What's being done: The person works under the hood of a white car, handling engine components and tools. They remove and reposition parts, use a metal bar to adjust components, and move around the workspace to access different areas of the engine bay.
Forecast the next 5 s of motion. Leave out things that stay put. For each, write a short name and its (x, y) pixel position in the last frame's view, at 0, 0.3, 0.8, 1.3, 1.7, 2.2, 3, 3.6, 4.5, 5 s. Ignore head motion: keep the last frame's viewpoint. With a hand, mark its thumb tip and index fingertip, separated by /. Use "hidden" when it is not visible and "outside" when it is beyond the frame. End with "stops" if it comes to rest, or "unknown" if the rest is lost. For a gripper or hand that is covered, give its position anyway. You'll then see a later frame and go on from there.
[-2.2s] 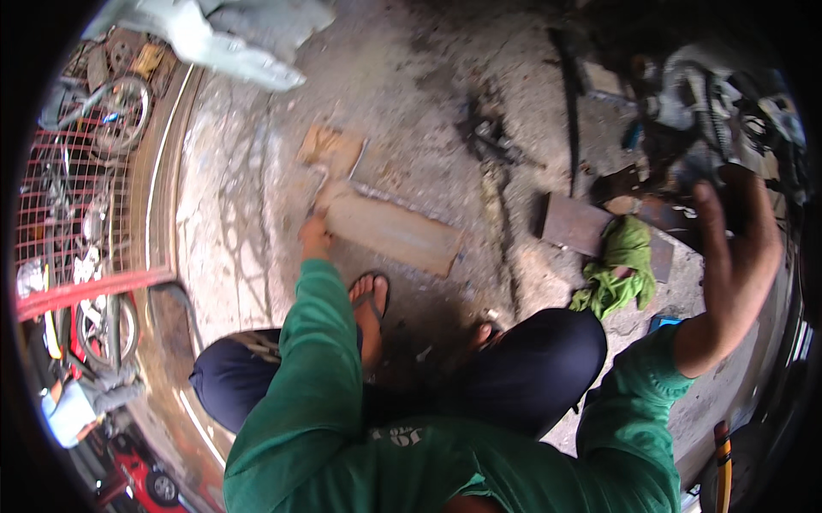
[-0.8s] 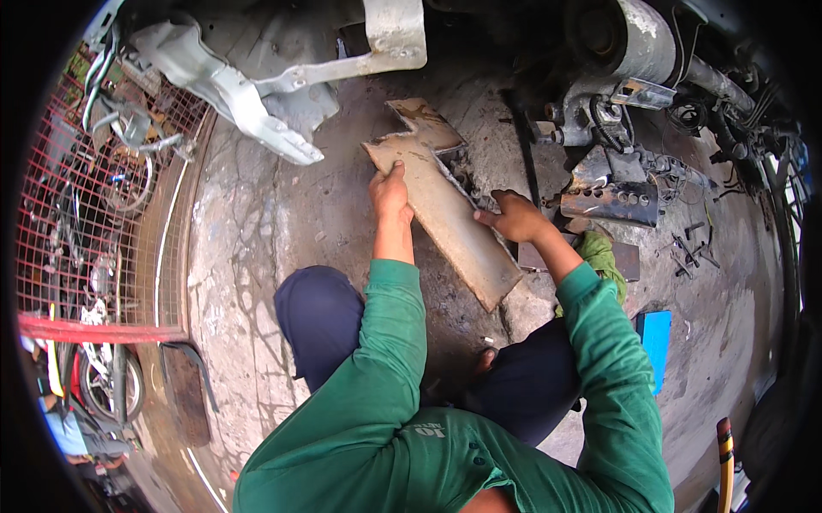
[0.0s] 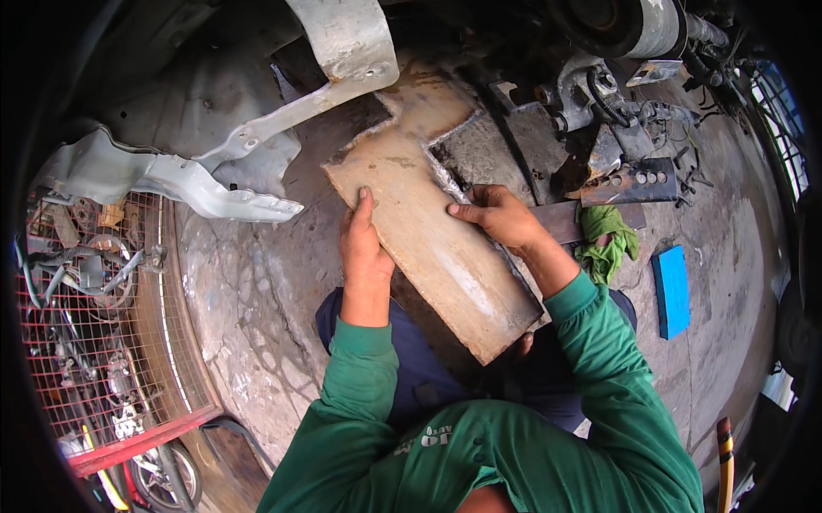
rusty notched steel plate: (412, 205) (413, 200) (413, 193) (415, 151) (428, 125) (447, 167) (514, 185) (521, 188) (528, 178) (512, 165)
left hand: (365, 188)/(376, 177) (372, 180)/(381, 172) (379, 175)/(388, 180) (379, 103)/(376, 122) (395, 71)/(389, 98) (413, 150)/(435, 156) (487, 146)/(515, 157) (504, 158)/(527, 164) (509, 154)/(532, 160) (491, 151)/(515, 171)
right hand: (447, 212)/(459, 211) (442, 207)/(452, 207) (441, 207)/(458, 203) (491, 141)/(483, 142) (495, 137)/(494, 148) (486, 137)/(493, 137) (531, 255)/(548, 243) (550, 249)/(562, 244) (556, 247)/(565, 245) (548, 256)/(545, 253)

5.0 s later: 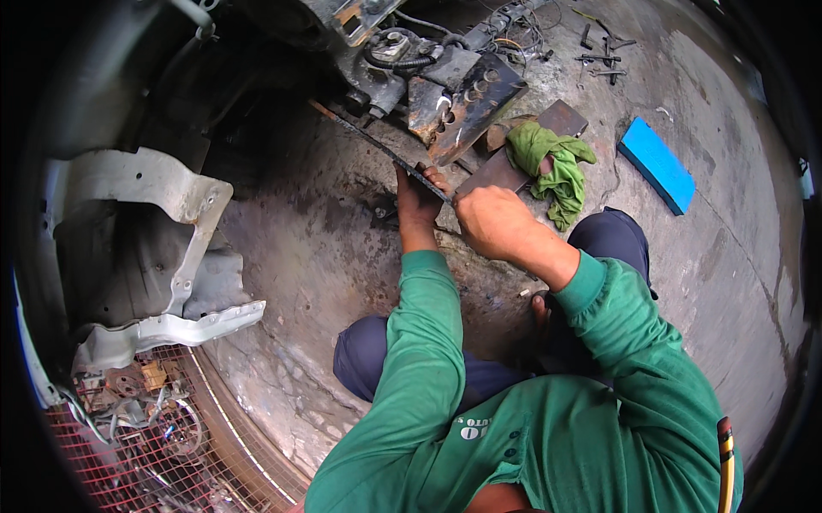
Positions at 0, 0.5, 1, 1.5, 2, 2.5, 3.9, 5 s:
rusty notched steel plate: (403, 164) (404, 162) (405, 160) (410, 161) (416, 160) (413, 155) (434, 160) (434, 155)
left hand: (391, 161)/(420, 164) (390, 162)/(423, 161) (391, 161)/(420, 157) (396, 157)/(422, 146) (399, 153)/(429, 143) (400, 155)/(428, 143) (415, 145)/(437, 139) (416, 143)/(429, 136)
right hand: (475, 223)/(475, 221) (476, 220)/(477, 216) (482, 213)/(481, 210) (488, 204)/(485, 200) (492, 201)/(490, 197) (484, 199)/(484, 196) (483, 189)/(494, 180) (487, 183)/(496, 169)

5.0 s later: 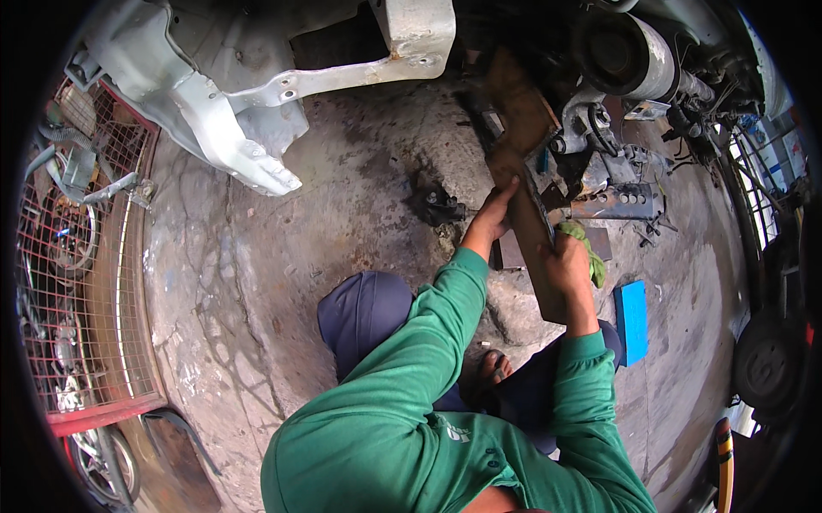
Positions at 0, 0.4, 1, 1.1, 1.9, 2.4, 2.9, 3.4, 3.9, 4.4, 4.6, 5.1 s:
rusty notched steel plate: (519, 195) (511, 195) (502, 176) (500, 177) (514, 178) (513, 185) (517, 187) (515, 185) (514, 181) (515, 182) (513, 180) (519, 186)
left hand: (516, 176)/(519, 177) (491, 132)/(497, 134) (473, 116)/(489, 116) (470, 113)/(487, 114) (504, 117)/(499, 117) (520, 124)/(521, 124) (530, 124)/(529, 120) (526, 121)/(518, 102) (500, 94)/(505, 93) (488, 83)/(500, 82) (492, 86)/(489, 92) (537, 164)/(497, 101)
right hand: (542, 246)/(553, 242) (535, 254)/(546, 252) (522, 249)/(522, 244) (518, 251)/(517, 245) (539, 246)/(547, 247) (544, 250)/(557, 251) stops

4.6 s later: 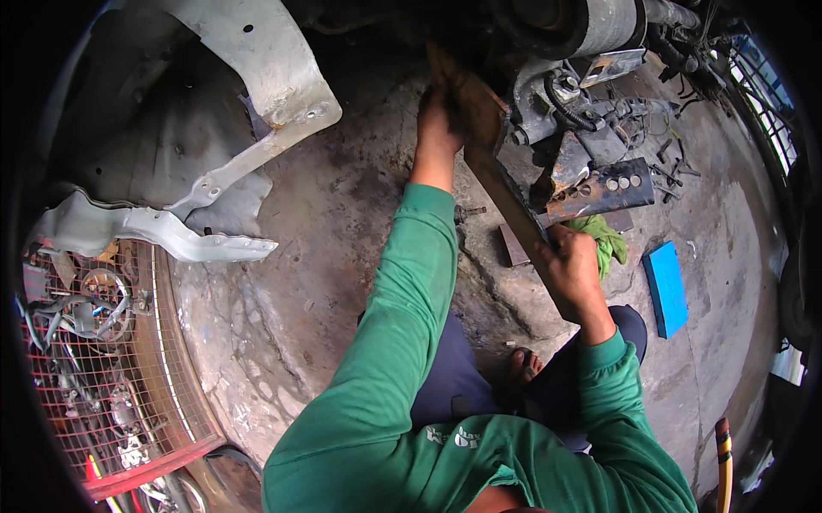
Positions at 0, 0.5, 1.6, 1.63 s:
left hand: (443, 78)/(448, 82) (510, 155)/(453, 93) (495, 150)/(451, 94) (493, 150)/(450, 94)

